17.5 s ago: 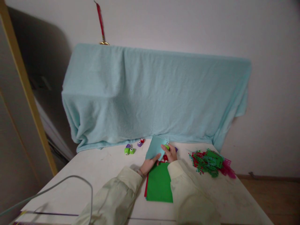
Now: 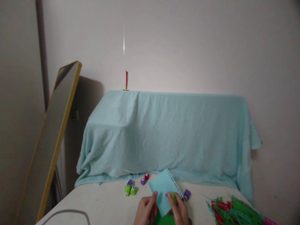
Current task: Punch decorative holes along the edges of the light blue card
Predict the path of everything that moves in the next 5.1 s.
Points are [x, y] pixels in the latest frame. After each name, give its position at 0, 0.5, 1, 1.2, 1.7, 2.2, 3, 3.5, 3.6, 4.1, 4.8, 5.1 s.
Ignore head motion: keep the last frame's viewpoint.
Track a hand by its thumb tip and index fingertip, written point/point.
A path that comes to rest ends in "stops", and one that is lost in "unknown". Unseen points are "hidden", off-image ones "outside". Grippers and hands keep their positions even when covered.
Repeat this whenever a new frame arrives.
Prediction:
light blue card: [165, 189] [163, 191] [160, 195] [153, 187] [149, 187] [150, 188] [148, 187] [151, 187] [152, 183] [153, 182] [145, 181] [144, 185]
lime green craft punch: [174, 197] [173, 198] [172, 200] [171, 200] [169, 199] [168, 200] [166, 203] stops
left hand: [156, 191]/[156, 213] [160, 197]/[161, 210] [164, 205]/[165, 221] [157, 195]/[158, 212] [157, 197]/[158, 213] [156, 197]/[155, 216] [156, 198]/[154, 214] [157, 202]/[155, 214] [158, 202]/[155, 213] [158, 203]/[158, 211] [152, 197]/[154, 208] [152, 196]/[155, 206]
right hand: [171, 195]/[168, 195] [170, 199]/[170, 194] [172, 199]/[173, 193] [176, 192]/[172, 194] [165, 201]/[166, 204] [163, 203]/[165, 204] [160, 205]/[163, 209] [160, 205]/[163, 211] stops

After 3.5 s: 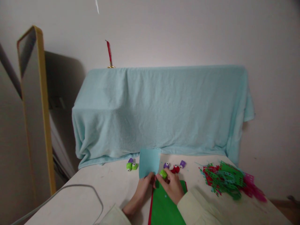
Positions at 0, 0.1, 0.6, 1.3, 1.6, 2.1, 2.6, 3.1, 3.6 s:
light blue card: [150, 162] [150, 159] [151, 158] [143, 159] [143, 162] [146, 165] [146, 158] [143, 160] [144, 162]
lime green craft punch: [164, 174] [163, 173] [163, 173] [163, 174] [163, 174] [162, 175] [162, 176] [163, 175] [169, 169]
left hand: [156, 173]/[154, 182] [156, 173]/[155, 182] [157, 174]/[157, 179] [151, 170]/[153, 178] [151, 169]/[154, 176] [151, 168]/[154, 169] [152, 166]/[156, 174] [152, 166]/[154, 173] [155, 169]/[155, 174]
right hand: [158, 176]/[162, 179] [159, 175]/[162, 179] [159, 175]/[162, 179] [158, 176]/[162, 180] [158, 176]/[162, 180] [158, 177]/[161, 180] [157, 178]/[161, 181] [158, 177]/[162, 180] [166, 170]/[167, 175]

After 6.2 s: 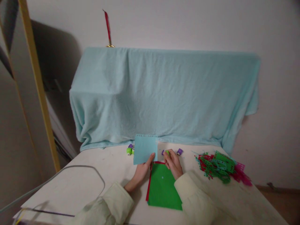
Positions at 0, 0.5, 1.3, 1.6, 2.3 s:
light blue card: [146, 149] [146, 151] [151, 151] [151, 151] [155, 154]
left hand: [153, 156]/[152, 160] [152, 155]/[152, 161] [156, 157]/[154, 163] [156, 158]/[154, 165] [158, 159]/[154, 169]

